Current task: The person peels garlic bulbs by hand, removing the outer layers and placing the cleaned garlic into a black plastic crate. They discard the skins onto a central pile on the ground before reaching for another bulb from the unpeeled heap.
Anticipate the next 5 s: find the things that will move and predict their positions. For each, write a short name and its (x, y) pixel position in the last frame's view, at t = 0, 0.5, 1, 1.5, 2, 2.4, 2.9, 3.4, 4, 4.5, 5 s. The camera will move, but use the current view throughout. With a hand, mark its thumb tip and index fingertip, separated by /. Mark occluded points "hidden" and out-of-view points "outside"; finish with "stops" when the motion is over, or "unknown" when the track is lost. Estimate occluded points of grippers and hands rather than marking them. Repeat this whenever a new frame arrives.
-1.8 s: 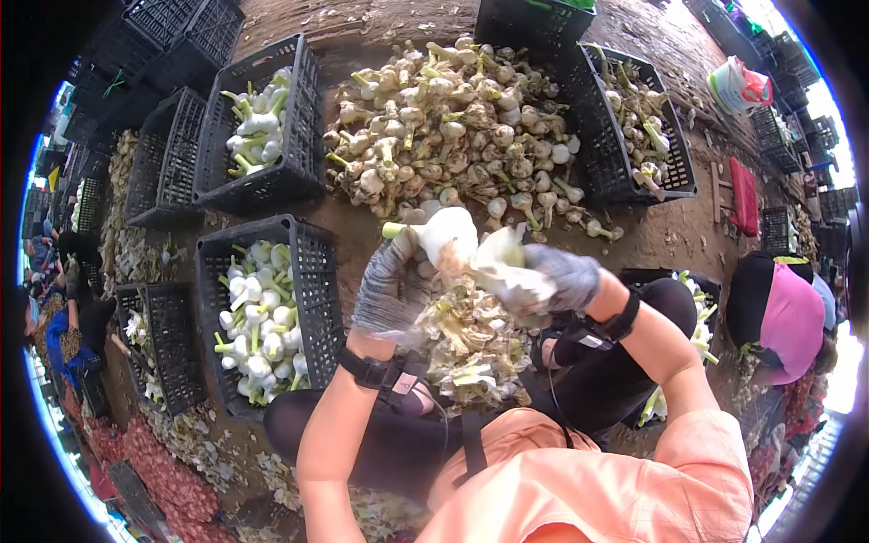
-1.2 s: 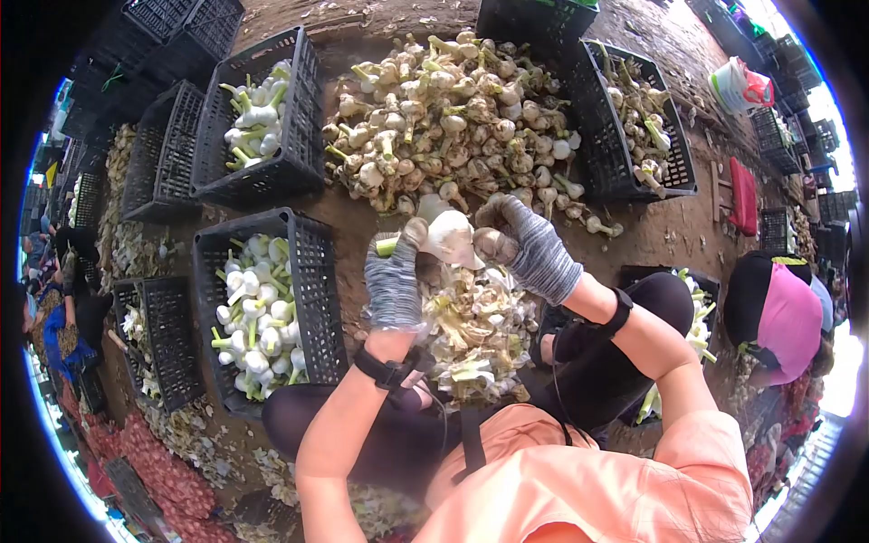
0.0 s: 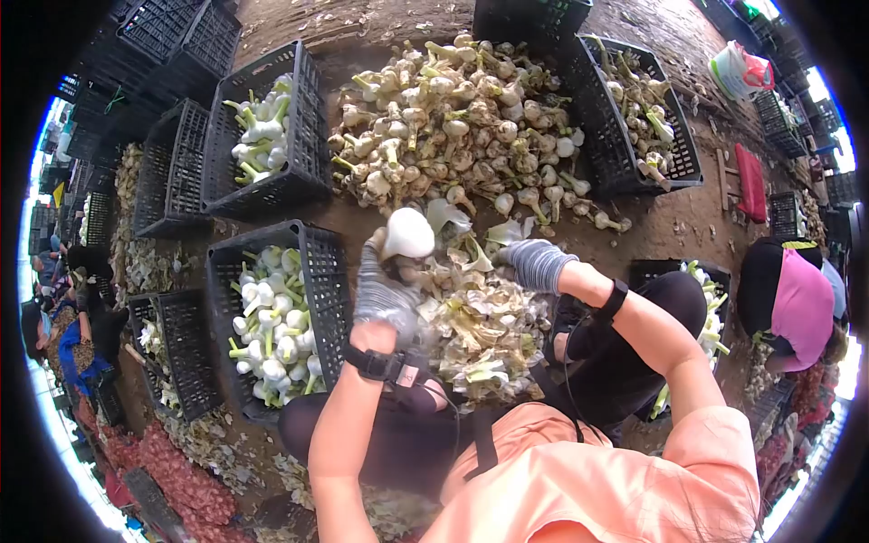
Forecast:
garlic bulb: (563, 147) (563, 147) (563, 144) (462, 235) (478, 282) (465, 277) (460, 266) (472, 271) (480, 267) (449, 261) (457, 281)
left hand: (377, 229)/(395, 232) (257, 199)/(276, 181) (400, 224)/(406, 219) (470, 258)/(456, 229) (494, 296)/(473, 236) (435, 259)/(465, 238) (453, 258)/(442, 241) (463, 265)/(461, 247) (447, 260)/(453, 239) (432, 243)/(427, 240) (451, 248)/(443, 258)
right hand: (501, 275)/(503, 266) (533, 211)/(541, 208) (558, 146)/(564, 139) (485, 251)/(486, 219) (494, 245)/(485, 237) (496, 257)/(486, 245) (496, 264)/(488, 250) (501, 232)/(488, 229) (491, 276)/(490, 273) (505, 249)/(499, 231) (469, 268)/(476, 250)

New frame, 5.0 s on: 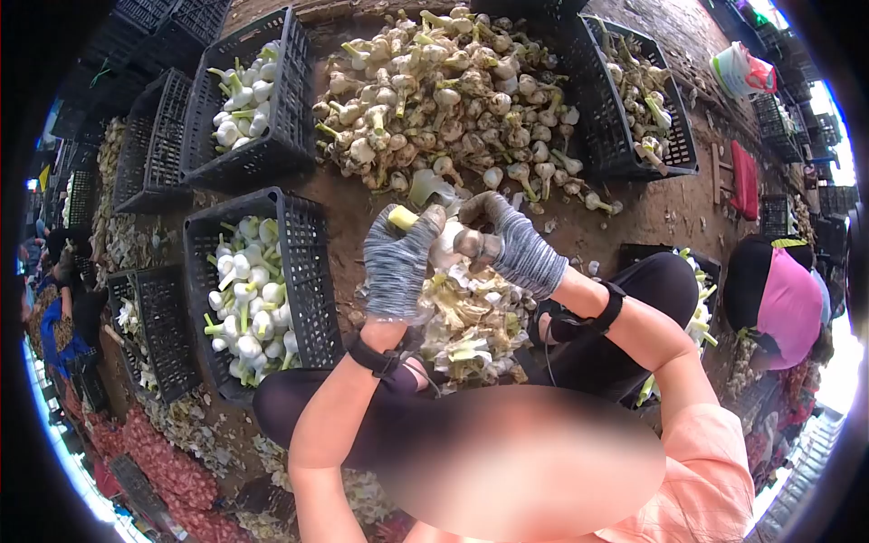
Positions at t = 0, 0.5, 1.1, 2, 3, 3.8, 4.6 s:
garlic bulb: (447, 244) (444, 245) (463, 252) (471, 252) (477, 227) (482, 231) (469, 221)
left hand: (438, 214)/(429, 225) (440, 222)/(426, 234) (456, 228)/(435, 238) (462, 240)/(438, 239) (474, 244)/(453, 229) (476, 255)/(459, 234) (454, 229)/(438, 216)
right hand: (457, 237)/(465, 219) (467, 245)/(471, 227) (479, 234)/(474, 224) (488, 227)/(480, 224) (498, 230)/(495, 209) (503, 213)/(493, 209) (495, 219)/(494, 200)

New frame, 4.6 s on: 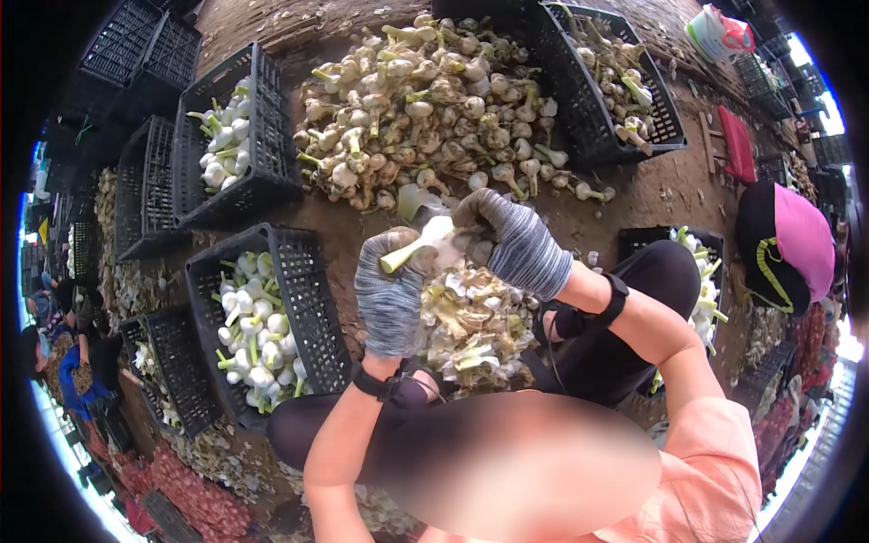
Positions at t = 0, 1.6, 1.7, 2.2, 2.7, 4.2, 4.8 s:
garlic bulb: (440, 239) (260, 172) hidden hidden hidden hidden hidden
garlic bulb: (558, 159) (558, 159) (558, 159) (558, 155) (477, 170) (401, 248) (428, 260)
left hand: (425, 250)/(409, 238) (283, 207)/(273, 199) (198, 213)/(211, 190) (350, 203)/(359, 196) (463, 247)/(413, 201) (368, 218)/(413, 241) (427, 255)/(418, 230)
right hand: (465, 234)/(463, 214) (474, 243)/(476, 236) (492, 223)/(501, 220) (553, 149)/(557, 145) (485, 169)/(492, 173) (459, 253)/(438, 237) (474, 223)/(454, 215)

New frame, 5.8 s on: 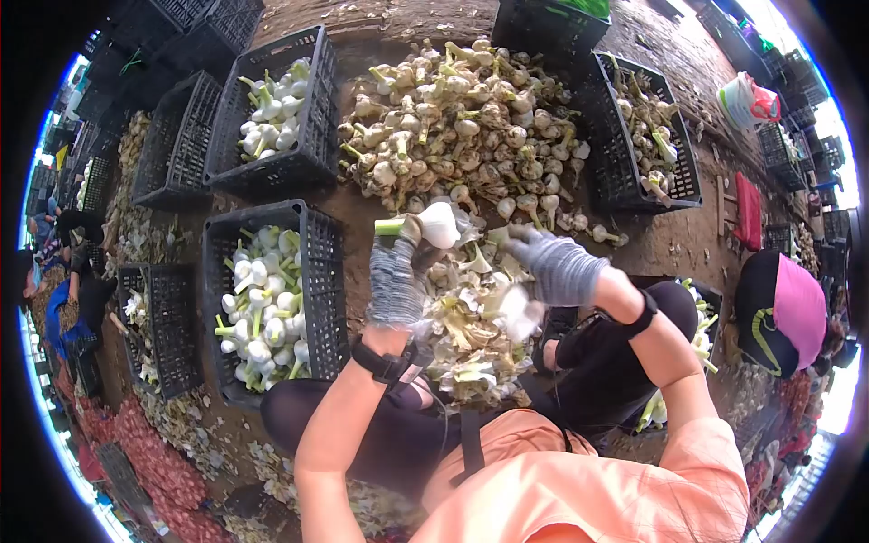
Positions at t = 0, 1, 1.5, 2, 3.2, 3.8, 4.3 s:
garlic bulb: (436, 224) (256, 272) (247, 328) stops
garlic bulb: (506, 208) (506, 208) (499, 219) (466, 254) (458, 260) (482, 281) (419, 230)
left hand: (412, 224)/(418, 221) (299, 255)/(276, 234) (436, 280)/(419, 247) (483, 278)/(461, 234) (426, 229)/(447, 237) (475, 277)/(475, 262) (387, 231)/(397, 220)
right hand: (516, 286)/(503, 251) (535, 235)/(535, 231) (493, 217)/(505, 210) (488, 236)/(480, 236) (496, 271)/(487, 250) (502, 229)/(492, 224) (535, 280)/(509, 280)

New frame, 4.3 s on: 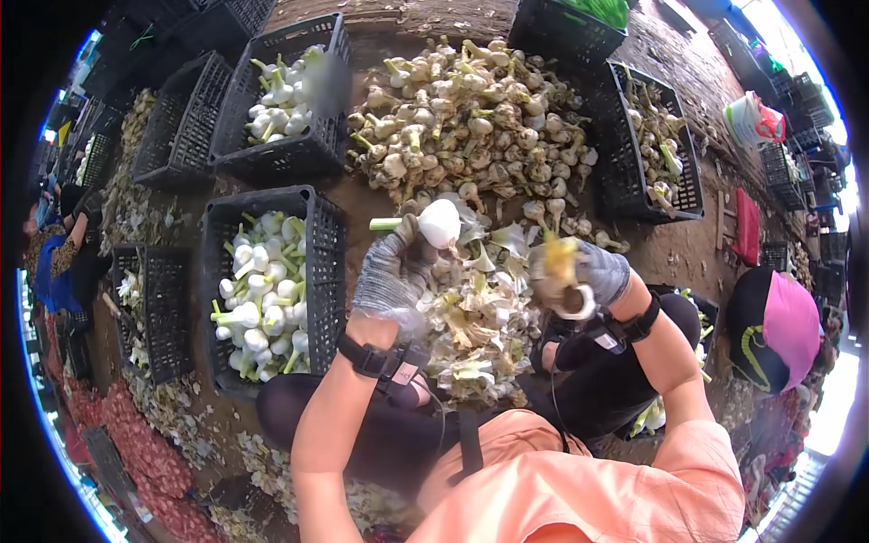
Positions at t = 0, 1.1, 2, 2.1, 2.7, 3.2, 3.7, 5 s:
garlic bulb: (439, 223) (477, 243) (308, 251) (302, 239) hidden hidden hidden hidden
garlic bulb: (534, 209) (534, 209) (534, 209) (534, 209) (534, 209) (478, 225) (493, 255) (479, 255)
left hand: (405, 222)/(415, 211) (455, 237)/(451, 230) (284, 242)/(302, 237) (276, 228)/(291, 221) (410, 177)/(422, 172) (467, 244)/(456, 231) (509, 282)/(492, 230) (451, 221)/(466, 235)
right hand: (552, 279)/(524, 278) (496, 253)/(498, 240) (514, 290)/(516, 280) (523, 281)/(525, 273) (543, 216)/(549, 215) (488, 241)/(490, 208) (512, 236)/(502, 226) (512, 274)/(509, 245)

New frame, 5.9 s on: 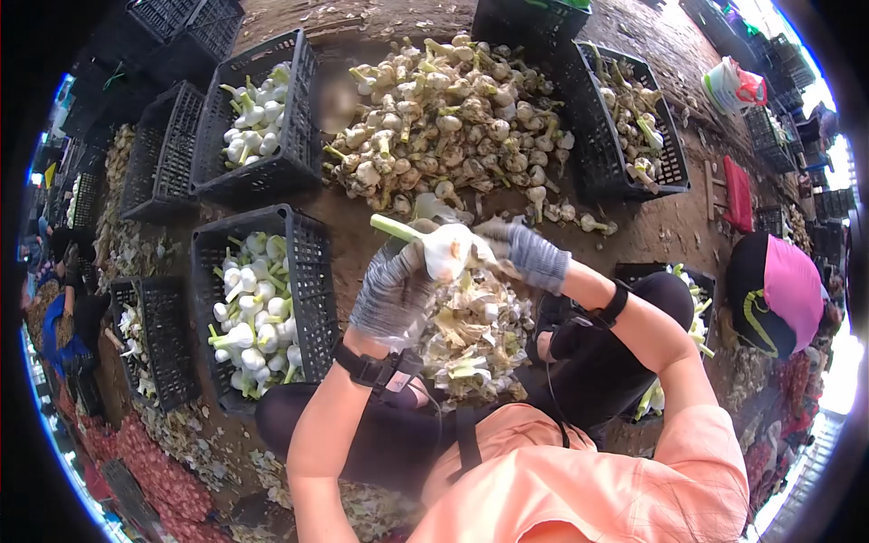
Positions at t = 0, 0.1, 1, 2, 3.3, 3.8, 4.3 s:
garlic bulb: (445, 251) (433, 237) (414, 243) hidden hidden hidden hidden
garlic bulb: (536, 194) (536, 194) (536, 194) (533, 187) (440, 243) (448, 256) (459, 270)
left hand: (419, 248)/(433, 229) (403, 238)/(420, 223) (387, 233)/(406, 234) (341, 200)/(359, 193) (411, 235)/(436, 228) (440, 246)/(434, 221) (440, 258)/(439, 240)
right hand: (485, 273)/(474, 242) (510, 275)/(485, 253) (494, 264)/(491, 241) (529, 197)/(528, 191) (472, 243)/(465, 235) (471, 260)/(462, 240) (492, 211)/(478, 219)

